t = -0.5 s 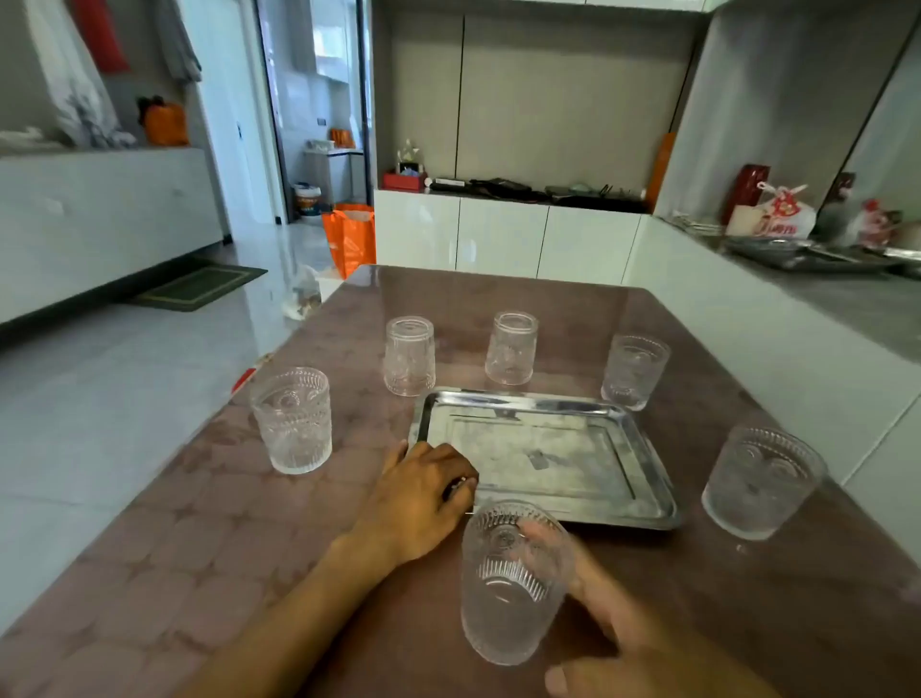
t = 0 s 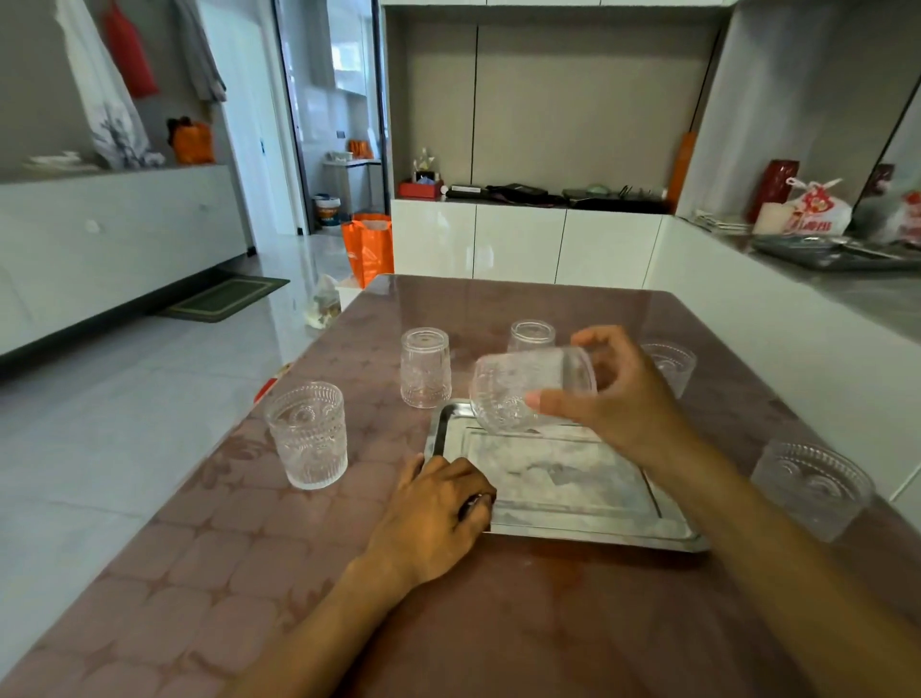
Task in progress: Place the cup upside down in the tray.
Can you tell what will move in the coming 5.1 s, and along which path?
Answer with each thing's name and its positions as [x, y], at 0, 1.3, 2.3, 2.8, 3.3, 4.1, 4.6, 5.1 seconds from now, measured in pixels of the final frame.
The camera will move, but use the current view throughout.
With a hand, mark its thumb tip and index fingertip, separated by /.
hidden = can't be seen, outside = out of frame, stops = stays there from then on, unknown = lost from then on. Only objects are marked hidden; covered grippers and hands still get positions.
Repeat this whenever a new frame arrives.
clear ribbed glass cup: [532, 386] [480, 400] stops
clear ribbed glass cup: [309, 435] [318, 429] [537, 411] [548, 404] stops
clear ribbed glass cup: [809, 489] [809, 489] [809, 489] [809, 489] [784, 482] [605, 418] [613, 411] [613, 411]
clear ribbed glass cup: [668, 368] [668, 368] [668, 368] [668, 368] [668, 368] [668, 368] [668, 368] [691, 352]
left hand: [486, 495]/[496, 498] [360, 423]/[291, 369] [430, 464]/[440, 471] [443, 474]/[446, 478] [441, 470]/[448, 475] [435, 471]/[446, 468] [406, 426]/[422, 427] [410, 423]/[427, 423]
right hand: [518, 402]/[553, 344] [457, 478]/[464, 461] [510, 423]/[546, 373] [760, 466]/[872, 426] [739, 527]/[792, 449] [588, 411]/[602, 382] [662, 389]/[729, 357] [658, 381]/[709, 337]

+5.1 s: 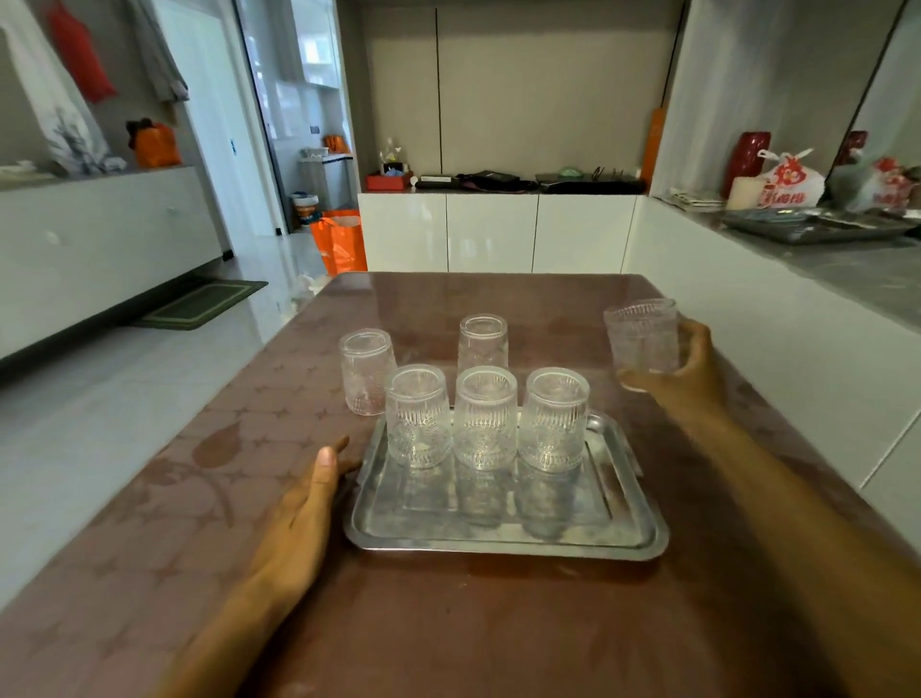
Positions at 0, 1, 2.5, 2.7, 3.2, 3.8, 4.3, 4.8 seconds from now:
clear ribbed glass cup: [643, 343] [396, 476] hidden [408, 469] stops
clear ribbed glass cup: [367, 371] [367, 371] [498, 409] [507, 450] [483, 471] stops
clear ribbed glass cup: [484, 344] [484, 344] [484, 344] [484, 344] [484, 344] [476, 344] [527, 267] [583, 467]
left hand: [322, 445]/[358, 439] [321, 452]/[369, 450] [475, 448]/[457, 343] [317, 423]/[334, 375] [345, 454]/[356, 451] [334, 450]/[335, 431] [333, 451]/[338, 444] [363, 478]/[372, 478]
right hand: [613, 375]/[665, 324] [348, 473]/[389, 417] [453, 465]/[509, 368] [456, 472]/[505, 399] [443, 493]/[486, 421] [468, 348]/[482, 322] [519, 251]/[543, 220] [555, 452]/[584, 417]

